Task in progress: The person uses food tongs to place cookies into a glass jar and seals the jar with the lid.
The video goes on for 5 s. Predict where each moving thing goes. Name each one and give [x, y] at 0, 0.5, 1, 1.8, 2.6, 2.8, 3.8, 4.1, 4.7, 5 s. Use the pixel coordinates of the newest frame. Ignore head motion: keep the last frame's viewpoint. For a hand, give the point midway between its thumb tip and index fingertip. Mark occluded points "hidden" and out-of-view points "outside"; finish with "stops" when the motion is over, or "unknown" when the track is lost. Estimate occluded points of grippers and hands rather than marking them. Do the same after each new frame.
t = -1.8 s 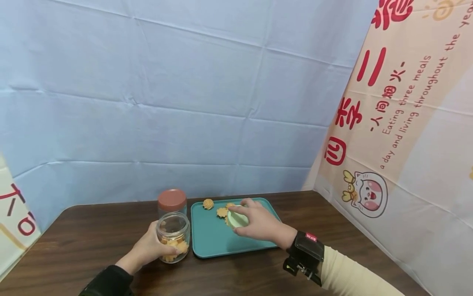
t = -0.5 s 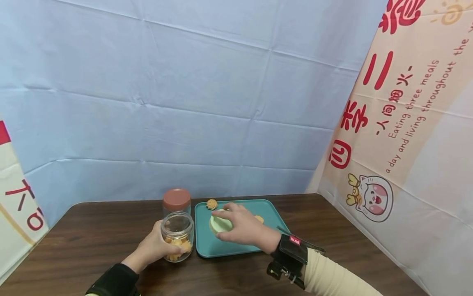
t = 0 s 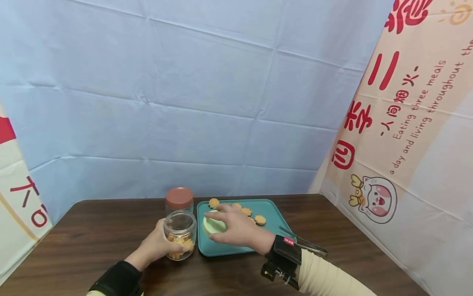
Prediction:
light green lid: [215, 223] [205, 227] [195, 226] [180, 221] [175, 223] [175, 222] [175, 220] [175, 220] [169, 216] [173, 220]
right hand: [213, 225] [203, 228] [194, 229] [179, 225] [172, 225] [171, 223] [178, 224] [174, 224] [173, 218] [172, 223]

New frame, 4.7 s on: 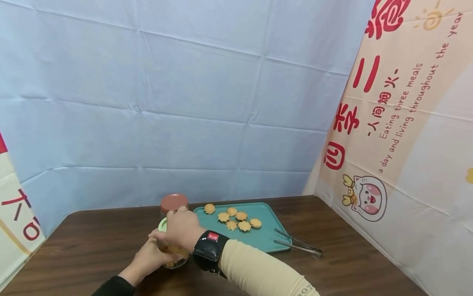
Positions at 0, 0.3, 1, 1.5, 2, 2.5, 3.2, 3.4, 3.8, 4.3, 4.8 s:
glass jar filled with cookies: [175, 254] [173, 251] [171, 254] [171, 250] [164, 249] [158, 247] [145, 234] [144, 231] [144, 226] stops
light green lid: [166, 226] [169, 230] [163, 224] [165, 228] [155, 222] [153, 224] [142, 215] [142, 212] stops
clear, mostly empty glass jar: hidden hidden hidden hidden hidden hidden [172, 229] [172, 228] [174, 231] [176, 243] [179, 251]
reddish-pink lid: [174, 202] [174, 202] [174, 202] [174, 202] [174, 202] [174, 202] [167, 205] [167, 205] [168, 209] [170, 220] [171, 227]
right hand: [169, 228] [169, 233] [170, 225] [164, 230] [162, 231] [155, 230] [170, 205] [172, 204] [171, 210] [173, 221] [173, 230]

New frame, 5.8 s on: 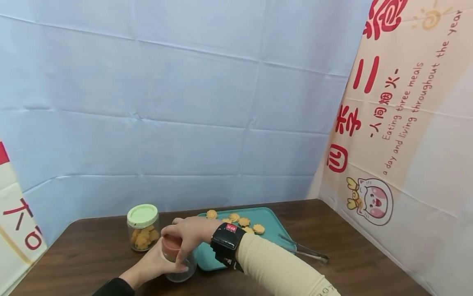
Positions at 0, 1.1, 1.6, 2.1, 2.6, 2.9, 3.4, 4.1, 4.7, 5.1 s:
clear, mostly empty glass jar: [180, 263] [180, 264] [181, 263] [181, 265] [180, 262] [180, 259] [180, 255] stops
reddish-pink lid: [173, 242] [172, 243] [174, 243] [169, 240] [171, 242] [176, 235] [204, 222] [217, 218] [233, 216] [243, 214]
right hand: [173, 249] [170, 247] [177, 250] [165, 241] [172, 245] [177, 236] [203, 223] [218, 220] [232, 218] [241, 216]

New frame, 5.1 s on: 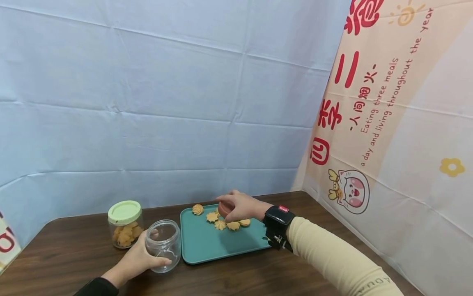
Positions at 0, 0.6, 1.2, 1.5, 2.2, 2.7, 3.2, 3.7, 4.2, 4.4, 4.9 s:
reddish-pink lid: [227, 208] [242, 205] [258, 204] [263, 203] [273, 207] [279, 212] [280, 215] [283, 218] [284, 219] [284, 219] [288, 221]
right hand: [225, 210] [240, 208] [256, 204] [260, 205] [272, 209] [277, 213] [279, 217] [282, 220] [285, 219] [285, 219] [285, 225]

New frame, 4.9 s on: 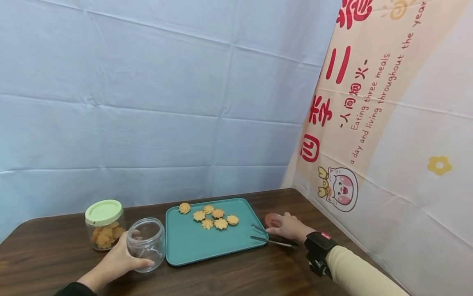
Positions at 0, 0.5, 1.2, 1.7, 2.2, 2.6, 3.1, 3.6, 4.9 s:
metal food tongs: [275, 239] [266, 236] [267, 235] [257, 231] [246, 224] [241, 223] [245, 217] [242, 215] [205, 215]
small golden cookie: [232, 220] [232, 220] [232, 220] [232, 220] [232, 220] [231, 219] [234, 212] [230, 209] [193, 207]
right hand: [274, 224] [273, 235] [277, 243] [266, 235] [253, 226] [250, 224] [253, 220] [250, 217] [215, 214]

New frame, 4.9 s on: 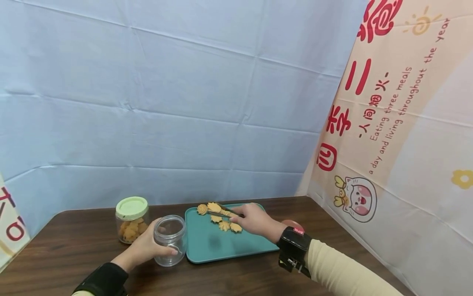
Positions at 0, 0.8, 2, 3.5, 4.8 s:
metal food tongs: [227, 215] [203, 217] [198, 219] [231, 218] [245, 223]
small golden cookie: [214, 207] [189, 213] [177, 252] stops
right hand: [235, 215] [212, 219] [207, 222] [238, 219] [254, 226]

